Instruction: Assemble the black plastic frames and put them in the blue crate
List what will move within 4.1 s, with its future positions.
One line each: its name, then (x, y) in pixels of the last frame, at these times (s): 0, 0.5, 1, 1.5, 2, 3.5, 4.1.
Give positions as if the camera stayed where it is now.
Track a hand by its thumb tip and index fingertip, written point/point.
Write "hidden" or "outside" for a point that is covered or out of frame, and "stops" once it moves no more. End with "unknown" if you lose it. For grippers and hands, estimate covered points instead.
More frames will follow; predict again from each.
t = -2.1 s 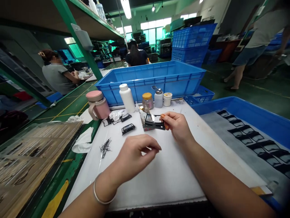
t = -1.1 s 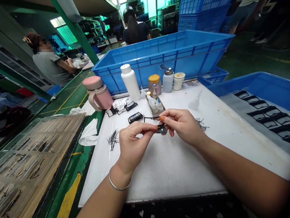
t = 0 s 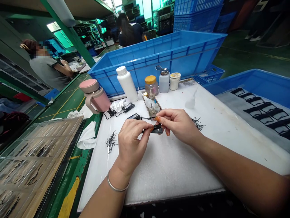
black plastic frame with clear window: (152, 126) (153, 125) (152, 125) (150, 125) (149, 124) (147, 125) (146, 129)
left hand: (151, 128)/(153, 127) (152, 129)/(154, 127) (151, 128)/(152, 127) (149, 126)/(150, 126) (148, 124)/(140, 115) (138, 121)/(129, 110) (111, 133)/(113, 132)
right hand: (154, 117)/(156, 122) (155, 118)/(156, 122) (155, 119)/(154, 122) (154, 125)/(151, 121) (154, 124)/(153, 119) (152, 124)/(151, 126) (149, 129)/(151, 129)

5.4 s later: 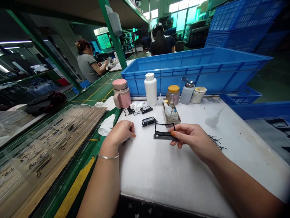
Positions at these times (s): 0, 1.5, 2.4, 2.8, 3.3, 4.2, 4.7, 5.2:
black plastic frame with clear window: (164, 132) (168, 127) (168, 128) (168, 128) (170, 128) stops
thin black strip: (135, 135) (165, 131) (165, 131) (165, 130) (167, 131) hidden hidden hidden
left hand: (134, 135)/(134, 135) (164, 131)/(165, 131) (163, 130)/(163, 131) (163, 128)/(162, 130) (166, 130)/(165, 132) (167, 129)/(162, 129) stops

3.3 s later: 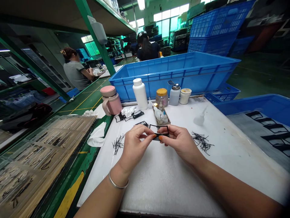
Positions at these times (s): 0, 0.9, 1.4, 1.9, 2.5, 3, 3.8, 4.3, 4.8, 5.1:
left hand: (155, 134)/(154, 136) (155, 134)/(152, 134) (155, 134)/(151, 134) (155, 134)/(150, 135) (152, 131)/(151, 130) (152, 131)/(151, 131) (151, 130)/(149, 129) (152, 131)/(152, 128) stops
right hand: (158, 136)/(158, 133) (157, 137)/(157, 135) (158, 137)/(157, 135) (158, 137)/(157, 135) (159, 136)/(159, 134) (159, 135)/(158, 134) (163, 126)/(159, 132) (166, 126)/(166, 136) (167, 123)/(165, 132) (165, 130)/(162, 121)

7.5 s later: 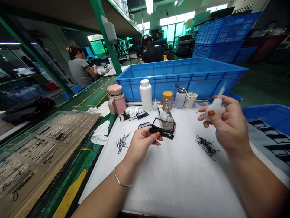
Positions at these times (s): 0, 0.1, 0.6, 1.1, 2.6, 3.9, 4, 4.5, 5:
small translucent glue bottle: (215, 109) (211, 114) (191, 136) (188, 137) (188, 137) (194, 138) stops
right hand: (207, 111)/(214, 100) (204, 117)/(212, 107) (183, 139)/(186, 131) (181, 141)/(184, 132) (181, 140)/(183, 132) (186, 140)/(188, 132) stops

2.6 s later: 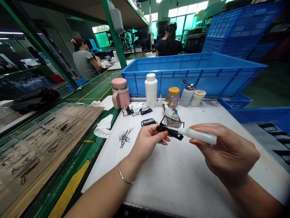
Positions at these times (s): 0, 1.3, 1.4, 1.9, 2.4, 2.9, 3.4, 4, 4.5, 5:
black plastic frame with clear window: (171, 128) (167, 123) (167, 123) (167, 123) (166, 124) (167, 124) (167, 124) (163, 121) (157, 116) (160, 119)
small translucent glue bottle: (198, 136) (206, 137) (207, 137) (206, 136) (205, 136) (205, 136) (205, 137) (202, 143) (227, 112) hidden
left hand: (170, 132)/(170, 134) (165, 128)/(164, 130) (165, 128)/(164, 130) (165, 128)/(164, 130) (165, 128)/(164, 130) (165, 128)/(164, 130) (165, 128)/(164, 131) (162, 126)/(162, 127) (156, 122)/(155, 123) (160, 124)/(159, 125)
right hand: (189, 139)/(194, 130) (195, 139)/(200, 130) (196, 139)/(200, 130) (195, 138)/(200, 130) (195, 138)/(200, 129) (194, 138)/(199, 130) (195, 138)/(199, 130) (191, 147)/(194, 139) (219, 113)/(219, 111) unknown

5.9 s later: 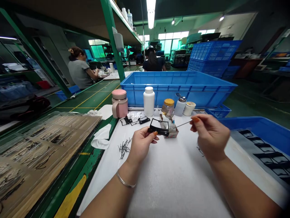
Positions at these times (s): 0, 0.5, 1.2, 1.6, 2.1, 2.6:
black plastic frame with clear window: (159, 127) (169, 135) (168, 134) (167, 134) (158, 126) (157, 126)
thin metal pick: (184, 124) (184, 128) (185, 129) (186, 129) (190, 121) (169, 118)
left hand: (160, 132)/(159, 133) (169, 139)/(169, 140) (168, 138)/(167, 140) (167, 138)/(166, 140) (159, 131)/(158, 131) (156, 131)/(157, 132)
right hand: (194, 119)/(191, 118) (193, 125)/(189, 124) (197, 124)/(194, 124) (200, 123)/(196, 122) (208, 116)/(205, 115) (175, 121)/(172, 122)

